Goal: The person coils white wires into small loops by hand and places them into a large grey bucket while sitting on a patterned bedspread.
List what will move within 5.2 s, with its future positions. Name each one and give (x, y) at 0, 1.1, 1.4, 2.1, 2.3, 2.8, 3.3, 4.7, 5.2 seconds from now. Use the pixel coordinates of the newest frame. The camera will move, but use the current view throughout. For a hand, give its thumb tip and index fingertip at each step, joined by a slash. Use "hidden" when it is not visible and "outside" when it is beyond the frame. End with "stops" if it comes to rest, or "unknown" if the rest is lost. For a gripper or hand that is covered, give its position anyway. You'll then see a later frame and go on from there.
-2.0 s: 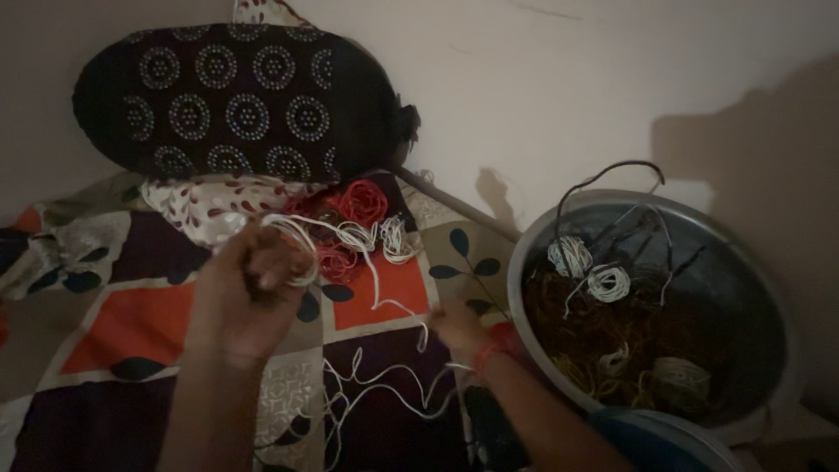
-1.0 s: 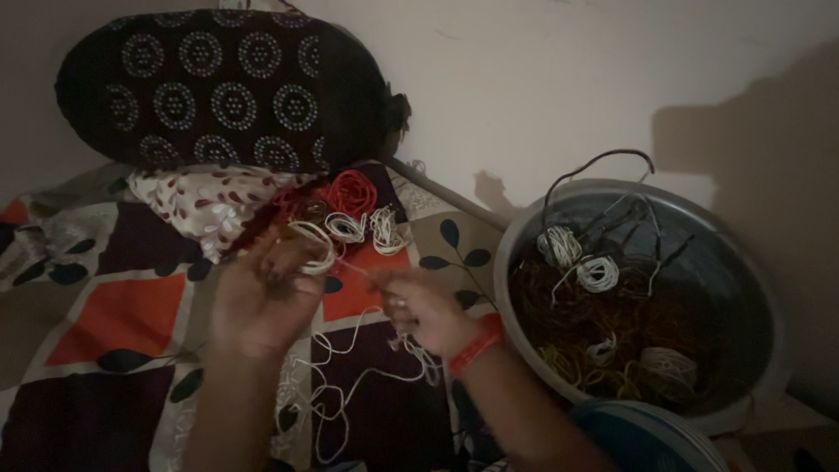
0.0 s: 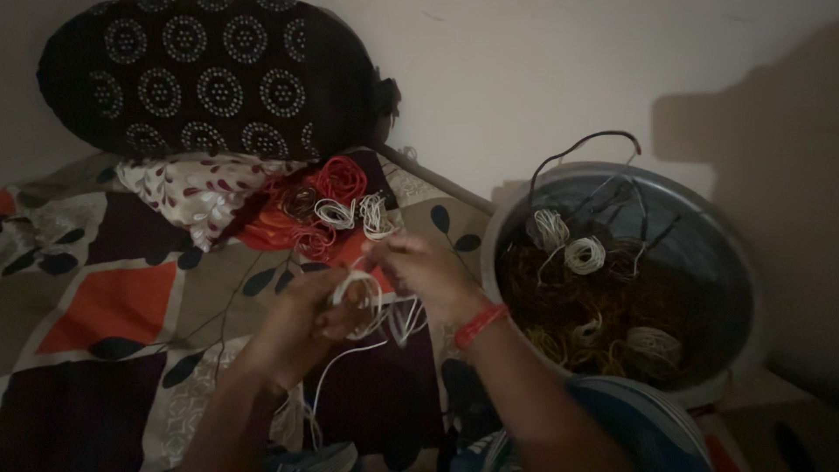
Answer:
white wire: (366, 299) (367, 304) (374, 306) (312, 260) (284, 250) (270, 244) (314, 256) (295, 215) (328, 268)
left hand: (341, 270)/(357, 297) (342, 269)/(348, 291) (348, 280)/(348, 315) (268, 246)/(282, 246) (231, 234)/(236, 236) (206, 228)/(215, 233) (272, 235)/(269, 248) (233, 184)/(246, 186) (298, 236)/(316, 253)
right hand: (372, 249)/(363, 266) (362, 265)/(359, 264) (357, 266)/(357, 269) (357, 283)/(354, 284) (364, 278)/(363, 277) (370, 268)/(371, 281) (346, 268)/(349, 242) (359, 259)/(364, 274) (372, 248)/(367, 267)

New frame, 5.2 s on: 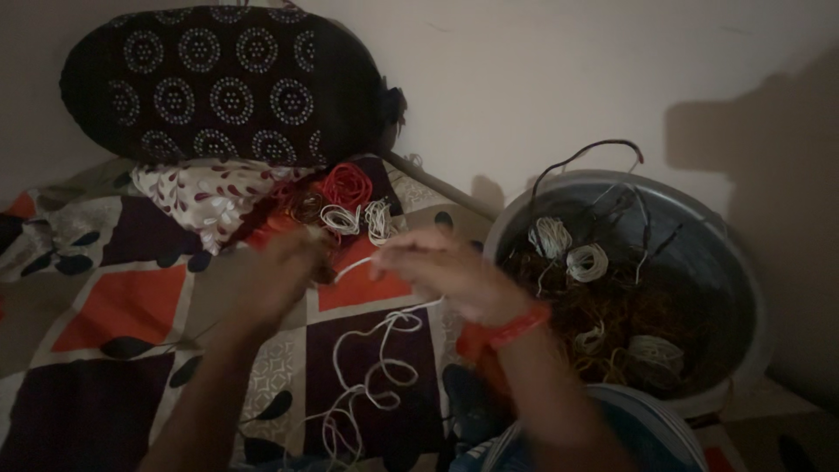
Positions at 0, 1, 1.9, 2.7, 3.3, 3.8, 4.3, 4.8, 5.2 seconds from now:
white wire: (341, 273) (358, 308) (345, 286) (315, 243) (365, 290) (314, 247) (374, 322) (370, 274) (293, 247)
left hand: (314, 241)/(330, 257) (363, 294)/(361, 330) (304, 225)/(314, 230) (272, 217)/(285, 221) (348, 267)/(367, 302) (285, 232)/(318, 236) (350, 265)/(354, 317) (361, 288)/(373, 289) (280, 230)/(294, 222)
right hand: (384, 254)/(378, 273) (469, 191)/(466, 207) (363, 291)/(359, 311) (373, 275)/(373, 296) (384, 248)/(378, 262) (372, 287)/(380, 303) (369, 273)/(373, 297) (386, 255)/(378, 274) (359, 298)/(363, 319)

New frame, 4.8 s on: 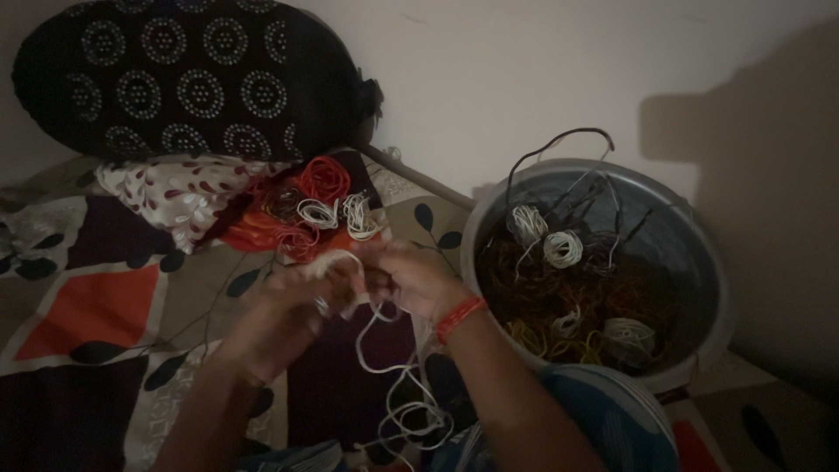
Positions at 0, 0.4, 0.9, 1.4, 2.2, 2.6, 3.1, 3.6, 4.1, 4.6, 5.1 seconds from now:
white wire: (341, 269) (260, 244) (369, 321) (284, 254) (201, 230) (317, 268) (297, 263) (310, 280) (288, 270) (279, 264) (363, 308)
left hand: (331, 283)/(344, 284) (245, 228)/(261, 220) (327, 257)/(337, 299) (253, 234)/(280, 240) (160, 221)/(189, 209) (309, 251)/(325, 295) (274, 234)/(292, 243) (322, 275)/(313, 266) (289, 252)/(306, 270) (250, 218)/(286, 245) (350, 282)/(325, 331)
right hand: (357, 249)/(350, 268) (332, 293)/(336, 315) (348, 267)/(349, 274) (351, 306)/(351, 295) (329, 311)/(324, 327) (354, 244)/(346, 247) (352, 284)/(350, 295) (345, 274)/(340, 287) (356, 268)/(355, 275) (341, 309)/(334, 320) (354, 276)/(354, 284)

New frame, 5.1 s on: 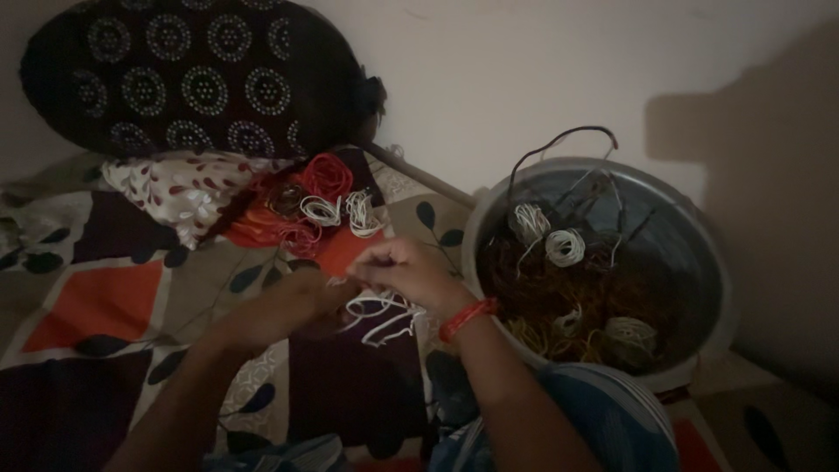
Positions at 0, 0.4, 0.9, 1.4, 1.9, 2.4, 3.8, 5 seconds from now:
white wire: (364, 303) (307, 284) (275, 264) (230, 251) (285, 269) (305, 264) (248, 245) (327, 311)
left hand: (351, 277)/(326, 326) (290, 254)/(298, 288) (257, 251)/(263, 250) (200, 222)/(213, 231) (264, 246)/(277, 254) (286, 230)/(294, 246) (215, 223)/(223, 230) (332, 289)/(331, 303)
right hand: (355, 271)/(356, 279) (369, 246)/(361, 268) (369, 257)/(369, 269) (388, 285)/(391, 293) (392, 243)/(387, 250) (341, 267)/(354, 247) (383, 310)/(391, 312) (346, 329)/(347, 340)

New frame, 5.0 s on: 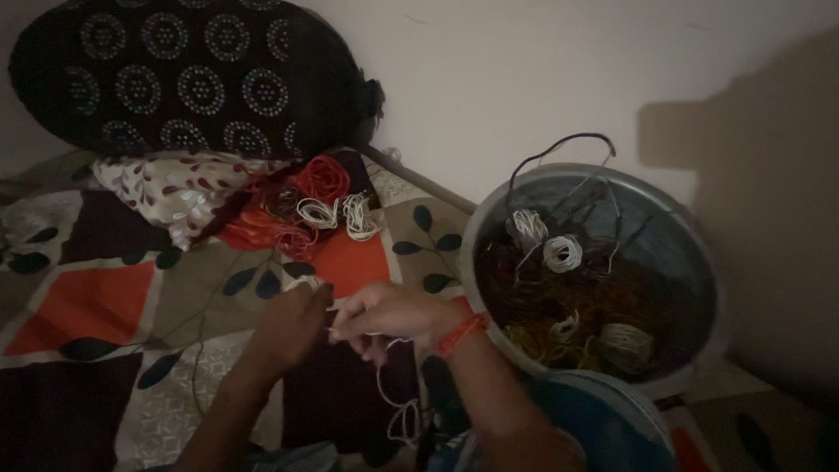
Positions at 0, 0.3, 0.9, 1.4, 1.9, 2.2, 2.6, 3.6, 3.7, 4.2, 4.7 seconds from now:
white wire: (321, 312) (354, 340) (312, 314) (337, 327) (319, 336) (291, 312) (324, 323) (290, 325) (286, 323) (291, 323) (310, 331)
left hand: (326, 289)/(325, 304) (349, 305)/(362, 358) (287, 295)/(307, 298) (328, 308)/(343, 337) (300, 311)/(318, 320) (264, 301)/(283, 295) (338, 326)/(339, 326) (264, 299)/(269, 316) (260, 298)/(264, 313) (266, 305)/(271, 311) (289, 306)/(295, 319)
right hand: (341, 330)/(341, 341) (375, 325)/(366, 315) (345, 332)/(341, 342) (344, 318)/(341, 328) (355, 329)/(350, 337) (338, 359)/(340, 372) (347, 337)/(348, 351) (350, 320)/(358, 337) (350, 316)/(355, 332) (372, 298)/(367, 298) (359, 298)/(357, 311)

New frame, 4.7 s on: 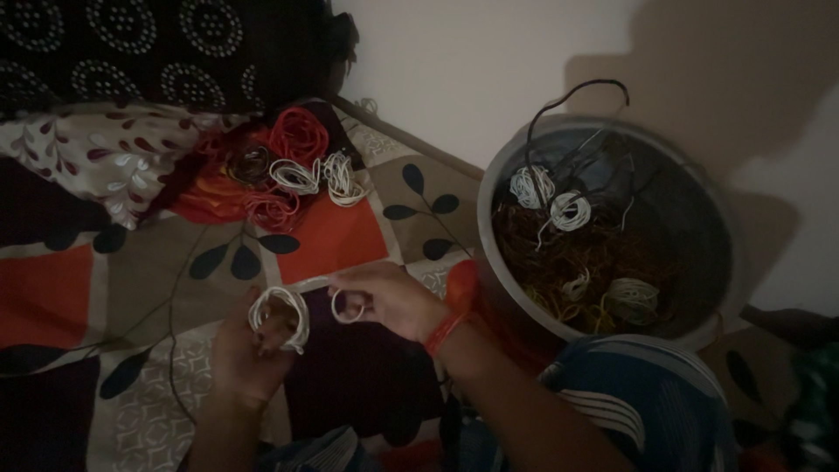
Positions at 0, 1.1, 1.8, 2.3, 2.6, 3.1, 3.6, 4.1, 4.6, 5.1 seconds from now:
white wire: (281, 319) (284, 312) (260, 307) (273, 302) (323, 314) (348, 361) (342, 355) (335, 345) (318, 331) (325, 329)
left hand: (249, 292)/(261, 307) (249, 290)/(271, 303) (230, 299)/(233, 304) (266, 295)/(290, 299) (310, 300)/(334, 329) (338, 302)/(359, 364) (328, 310)/(344, 354) (317, 301)/(335, 342) (294, 293)/(317, 319) (291, 284)/(329, 331)
right hand: (336, 276)/(334, 291) (346, 268)/(334, 278) (349, 282)/(347, 290) (316, 368)/(336, 382) (314, 360)/(312, 377) (351, 304)/(347, 315) (356, 320)/(341, 317) (357, 313)/(343, 310) (334, 333)/(316, 324) (338, 340)/(325, 323)

